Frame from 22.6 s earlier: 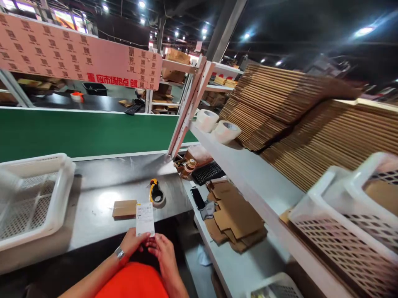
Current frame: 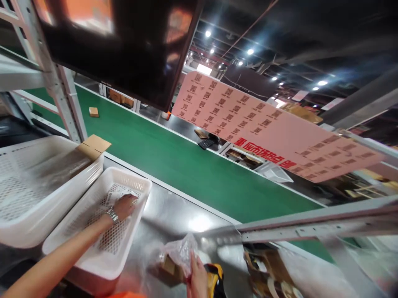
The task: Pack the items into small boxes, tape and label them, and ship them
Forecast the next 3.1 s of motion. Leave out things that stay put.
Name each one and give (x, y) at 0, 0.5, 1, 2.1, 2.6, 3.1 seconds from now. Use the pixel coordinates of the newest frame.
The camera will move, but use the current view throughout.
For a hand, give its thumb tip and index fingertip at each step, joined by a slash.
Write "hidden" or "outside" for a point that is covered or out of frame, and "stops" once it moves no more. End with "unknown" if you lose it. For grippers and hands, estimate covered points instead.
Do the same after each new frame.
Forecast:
clear bubble wrap piece: (181, 251) (176, 256) (170, 261) outside outside (183, 272)
small packaged item: (133, 200) (144, 232) (160, 281) hidden hidden hidden
left hand: (135, 209)/(139, 205) (133, 196)/(133, 191) (170, 280)/(164, 257) outside outside (182, 283)/(180, 272)

